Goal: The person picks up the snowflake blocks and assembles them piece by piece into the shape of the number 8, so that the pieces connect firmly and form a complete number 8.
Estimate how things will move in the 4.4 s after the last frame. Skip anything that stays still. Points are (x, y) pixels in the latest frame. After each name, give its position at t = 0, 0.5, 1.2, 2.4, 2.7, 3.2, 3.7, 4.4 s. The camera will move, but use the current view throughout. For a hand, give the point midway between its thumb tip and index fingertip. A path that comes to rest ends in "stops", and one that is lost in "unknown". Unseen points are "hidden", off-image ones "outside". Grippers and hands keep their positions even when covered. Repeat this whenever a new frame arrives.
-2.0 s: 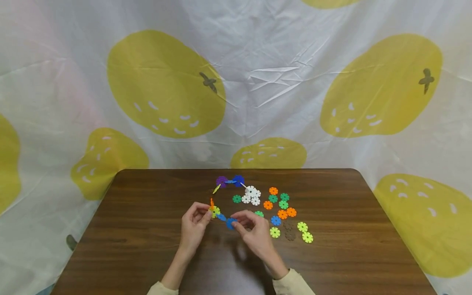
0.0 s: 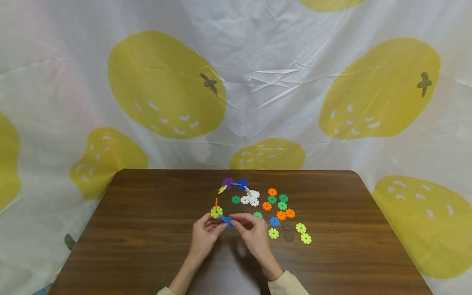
blue snowflake block: hidden hidden (261, 227) (237, 221) (235, 222) (232, 221) (234, 223) (230, 222)
right hand: (234, 214) (236, 215) (264, 224) (243, 219) (242, 218) (240, 220) stops

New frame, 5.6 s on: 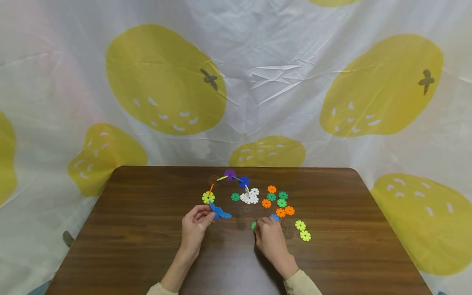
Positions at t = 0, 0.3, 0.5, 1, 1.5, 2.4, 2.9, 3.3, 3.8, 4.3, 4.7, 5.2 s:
curved chain of multicolored snowflake blocks: (208, 197) (209, 197) (209, 197) (211, 199) (214, 200) (216, 195) (212, 192) (211, 190) (208, 188) (206, 188) (210, 188) (215, 189)
blue snowflake block: (226, 216) (227, 215) (227, 215) (228, 218) (229, 218) (228, 214) (224, 214) (221, 212) (219, 211) (217, 210) (220, 212) (223, 214)
green snowflake block: (254, 225) (254, 233) (249, 234) (240, 221) (238, 220) (235, 218) (233, 216) (230, 216) (227, 215) (225, 214) (228, 216) (231, 218)
yellow snowflake block: (275, 231) (275, 231) (275, 231) (275, 231) (275, 231) (275, 231) (275, 231) (275, 231) (275, 231) (272, 233) (259, 227) (245, 219)
left hand: (219, 207) (220, 207) (219, 208) (220, 209) (222, 212) (222, 205) (232, 212) (228, 211) (226, 210) (225, 210) (227, 211) (230, 213)
right hand: (258, 225) (254, 229) (252, 228) (244, 216) (243, 215) (242, 214) (238, 212) (248, 215) (271, 221) (273, 228) (262, 223) (249, 215)

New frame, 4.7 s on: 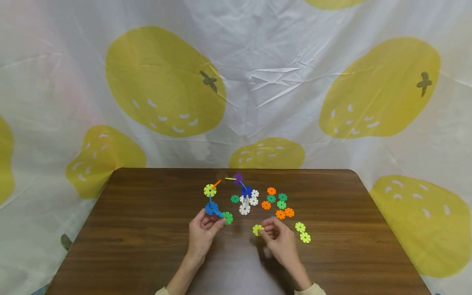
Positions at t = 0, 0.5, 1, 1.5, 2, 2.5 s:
curved chain of multicolored snowflake blocks: (209, 190) (215, 191) (218, 193) (223, 191) (207, 186) (205, 186)
yellow snowflake block: (258, 229) (244, 221) (240, 223) (239, 223) (228, 217) (229, 217)
right hand: (262, 225) (249, 217) (246, 219) (245, 219) (270, 216) (270, 210)

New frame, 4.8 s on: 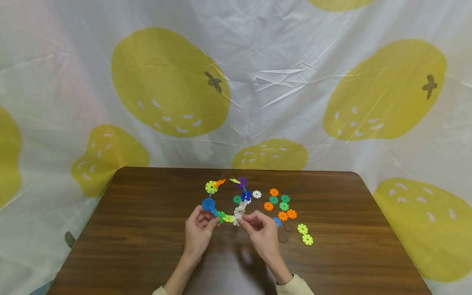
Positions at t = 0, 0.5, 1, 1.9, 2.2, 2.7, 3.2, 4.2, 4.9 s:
curved chain of multicolored snowflake blocks: (212, 187) (221, 178) (211, 179) (202, 177) (203, 176) (206, 176) (213, 177) (227, 177) (218, 178)
blue snowflake block: (215, 211) (216, 203) (205, 204) (195, 201) (196, 201) (198, 201) (203, 201) (214, 199) (204, 200)
green snowflake block: (221, 216) (220, 210) (209, 211) (199, 209) (199, 209) (201, 208) (205, 210) (214, 208) (205, 207)
yellow snowflake block: (229, 219) (228, 213) (217, 215) (206, 213) (207, 213) (209, 213) (212, 215) (222, 215) (212, 213)
white snowflake block: (238, 219) (237, 216) (227, 218) (216, 217) (217, 217) (218, 217) (222, 220) (230, 221) (219, 217)
brown snowflake block: hidden hidden hidden (248, 214) (246, 220) (241, 219) (230, 216) (237, 220) (231, 219)
left hand: (222, 211) (226, 212) (222, 213) (211, 211) (213, 211) (214, 212) (217, 213) (225, 212) (215, 210)

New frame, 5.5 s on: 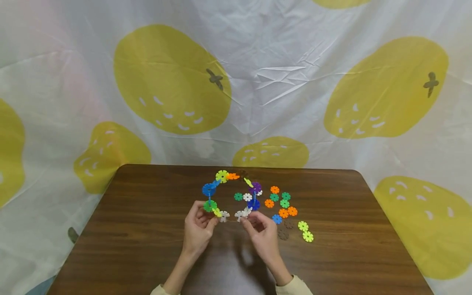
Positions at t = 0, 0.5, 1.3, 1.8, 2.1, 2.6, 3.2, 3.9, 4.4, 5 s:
curved chain of multicolored snowflake blocks: (222, 176) (223, 177) (208, 188) (193, 203) (195, 199) (204, 193) (190, 201) (186, 215) (192, 218) (197, 215)
green snowflake block: (210, 206) (213, 209) hidden hidden (196, 231) (199, 224) (193, 232) hidden hidden hidden
yellow snowflake block: (217, 211) (221, 215) (214, 223) hidden hidden hidden hidden hidden hidden hidden
white snowflake block: (224, 216) (227, 219) (221, 226) hidden hidden hidden hidden (222, 236) (225, 241) (225, 245)
white snowflake block: (247, 197) (247, 197) (247, 197) (247, 197) (247, 197) (247, 197) (246, 197) (248, 224) (240, 215) (236, 220)
left hand: (220, 209) (223, 212) (216, 205) (235, 216) (234, 216) (234, 222) (229, 216) (228, 214) (233, 219) (233, 220)
right hand: (243, 216) (245, 216) (241, 217) (235, 222) (235, 221) (234, 225) (248, 198) (249, 218) (245, 209) (241, 213)

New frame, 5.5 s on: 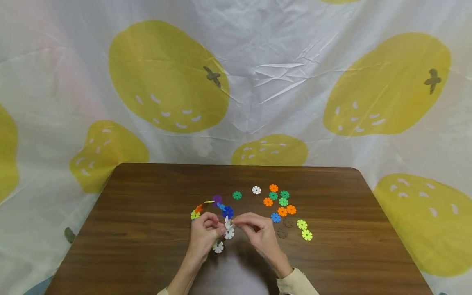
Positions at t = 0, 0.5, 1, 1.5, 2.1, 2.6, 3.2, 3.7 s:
curved chain of multicolored snowflake blocks: (195, 215) (182, 218) (179, 220) (179, 219) (178, 219) (176, 215) (178, 213) (184, 210)
white snowflake block: (218, 247) (217, 241) (217, 239) (216, 238) (216, 238) (217, 235) (219, 235) (220, 235)
white snowflake block: (231, 223) (230, 216) (228, 214) (227, 212) (226, 212) (227, 213) (228, 216) (231, 213)
white snowflake block: (257, 190) (257, 190) (255, 189) (248, 205) (248, 212) (241, 209) (233, 210) (236, 205)
right hand: (238, 219) (241, 199) (252, 191) (252, 203) (249, 208) (244, 203) (237, 204) (242, 197)

